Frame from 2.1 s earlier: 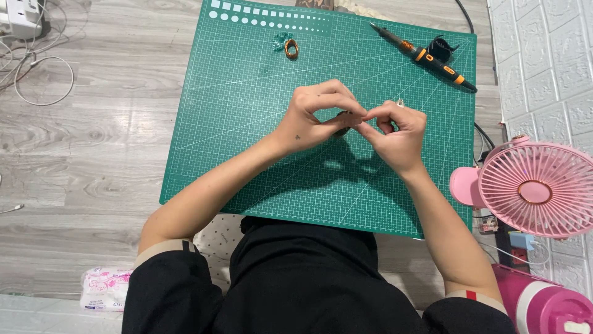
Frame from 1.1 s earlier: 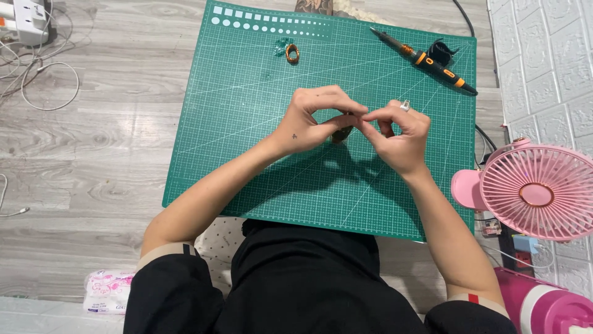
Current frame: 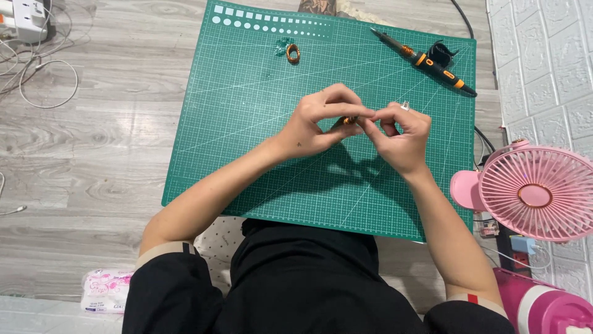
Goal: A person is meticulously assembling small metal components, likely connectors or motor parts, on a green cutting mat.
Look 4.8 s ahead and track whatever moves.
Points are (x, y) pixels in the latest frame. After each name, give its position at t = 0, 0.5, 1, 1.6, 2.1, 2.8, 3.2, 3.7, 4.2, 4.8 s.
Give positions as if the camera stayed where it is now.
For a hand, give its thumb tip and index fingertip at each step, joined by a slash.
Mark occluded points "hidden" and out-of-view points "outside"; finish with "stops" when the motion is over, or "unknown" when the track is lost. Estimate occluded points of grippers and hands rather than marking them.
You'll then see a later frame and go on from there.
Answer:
left hand: (360, 126)/(371, 116) (350, 111)/(366, 115) (354, 117)/(365, 116) (353, 115)/(365, 110) (356, 121)/(369, 114) (351, 112)/(367, 114) (358, 120)/(371, 105) (353, 110)/(365, 99) (355, 121)/(362, 102) (347, 120)/(355, 114)
right hand: (359, 117)/(369, 123) (361, 114)/(365, 122) (356, 118)/(362, 122) (358, 115)/(364, 120) (362, 111)/(368, 117) (360, 116)/(368, 118) (364, 113)/(367, 116) (366, 108)/(367, 116) (369, 105)/(376, 113) (366, 110)/(371, 118)

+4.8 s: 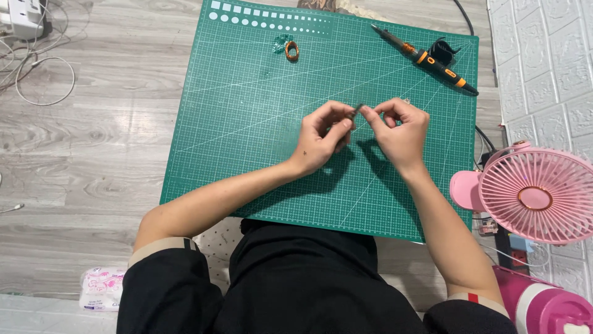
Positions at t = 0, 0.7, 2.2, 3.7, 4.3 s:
small dark screwdriver with orange collar: (347, 122) (325, 107) (353, 145) (333, 97) (328, 95)
left hand: (347, 118)/(355, 112) (337, 102)/(338, 99) (364, 157)/(362, 141) (342, 100)/(339, 92) (337, 92)/(334, 89)
right hand: (366, 108)/(371, 116) (360, 112)/(347, 108) (366, 109)/(393, 127) (361, 115)/(376, 130) (358, 122)/(358, 129)

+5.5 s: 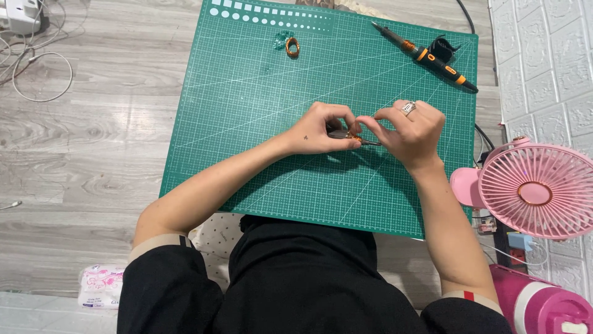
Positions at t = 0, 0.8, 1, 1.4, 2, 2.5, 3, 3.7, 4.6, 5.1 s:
small dark screwdriver with orange collar: (347, 136) (335, 100) (335, 97) (344, 120) (348, 136) stops
left hand: (356, 144)/(356, 134) (343, 99)/(340, 94) (341, 98)/(339, 92) (354, 122)/(351, 116) (356, 143)/(355, 135) (356, 144)/(355, 128) (358, 142)/(359, 120) (358, 143)/(361, 133) (356, 136)/(353, 128) (357, 140)/(354, 132)
right hand: (361, 113)/(382, 118) (362, 115)/(367, 121) (360, 117)/(362, 121) (370, 117)/(362, 118) (363, 115)/(377, 120) (364, 115)/(382, 120) (363, 116)/(382, 122) (360, 118)/(374, 129) (359, 123)/(369, 125) (362, 111)/(375, 115)

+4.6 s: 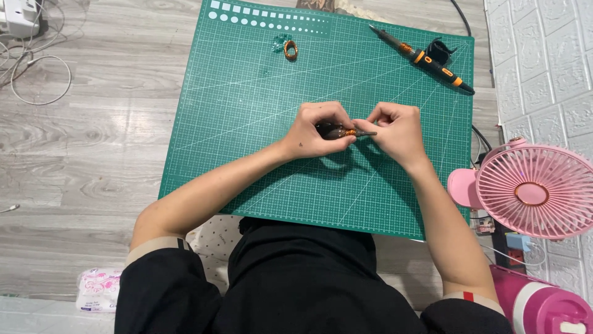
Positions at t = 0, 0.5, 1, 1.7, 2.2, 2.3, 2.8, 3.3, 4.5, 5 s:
small dark screwdriver with orange collar: (344, 133) (344, 137) (347, 142) (336, 104) (337, 105) (339, 111) (346, 139) stops
left hand: (353, 138)/(351, 130) (354, 142)/(351, 134) (355, 152)/(357, 125) (343, 105)/(341, 100) (343, 107)/(343, 100) (346, 113)/(346, 105) (350, 146)/(354, 121) (353, 144)/(352, 133) (351, 142)/(350, 135) (352, 143)/(355, 124)
right hand: (356, 124)/(367, 127) (359, 113)/(372, 116) (359, 118)/(374, 124) (358, 113)/(368, 118) (365, 114)/(356, 117) (368, 114)/(361, 120) (355, 119)/(374, 121) (357, 117)/(377, 120) (356, 118)/(360, 121) (364, 110)/(373, 113)

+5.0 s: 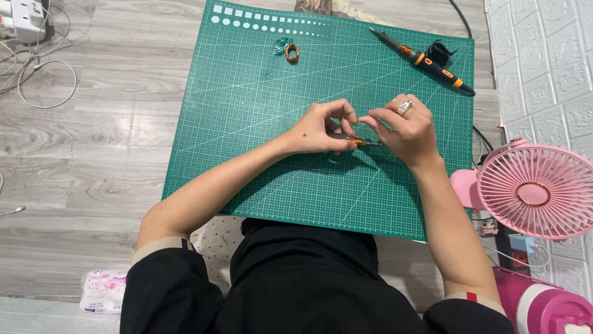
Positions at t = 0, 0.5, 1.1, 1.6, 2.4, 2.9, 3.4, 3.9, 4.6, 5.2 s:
small dark screwdriver with orange collar: (350, 139) (348, 128) (339, 108) (347, 134) (346, 117) (338, 112) (347, 139) (348, 140) (348, 126) (337, 106)
left hand: (352, 144)/(355, 125) (354, 131)/(354, 125) (344, 106)/(343, 100) (349, 135)/(351, 129) (352, 115)/(350, 112) (341, 107)/(341, 103) (348, 142)/(350, 136) (351, 143)/(352, 135) (352, 128)/(351, 124) (338, 106)/(339, 101)
right hand: (364, 111)/(373, 114) (365, 111)/(376, 115) (360, 120)/(351, 119) (359, 120)/(360, 122) (361, 112)/(367, 117) (365, 111)/(356, 117) (356, 116)/(366, 120) (357, 117)/(369, 118) (368, 108)/(373, 112) (360, 115)/(360, 117)

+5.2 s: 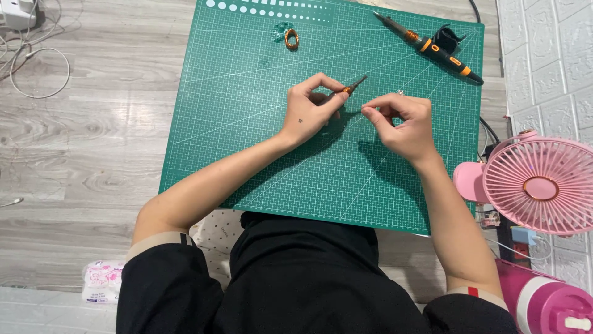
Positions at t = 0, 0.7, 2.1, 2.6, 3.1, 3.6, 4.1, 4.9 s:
small dark screwdriver with orange collar: (340, 96) (352, 124) (354, 135) (347, 105) (337, 91) (345, 114) (355, 135) (353, 134)
left hand: (341, 97)/(342, 92) (355, 125)/(355, 120) (360, 139)/(358, 118) (351, 105)/(350, 103) (340, 85)/(337, 87) (350, 107)/(346, 105) (358, 138)/(358, 111) (360, 138)/(359, 128)
right hand: (365, 106)/(364, 109) (370, 112)/(365, 115) (369, 98)/(371, 100) (373, 94)/(375, 99) (377, 96)/(367, 93) (371, 108)/(366, 107) (369, 103)/(372, 107) (370, 103)/(372, 106)

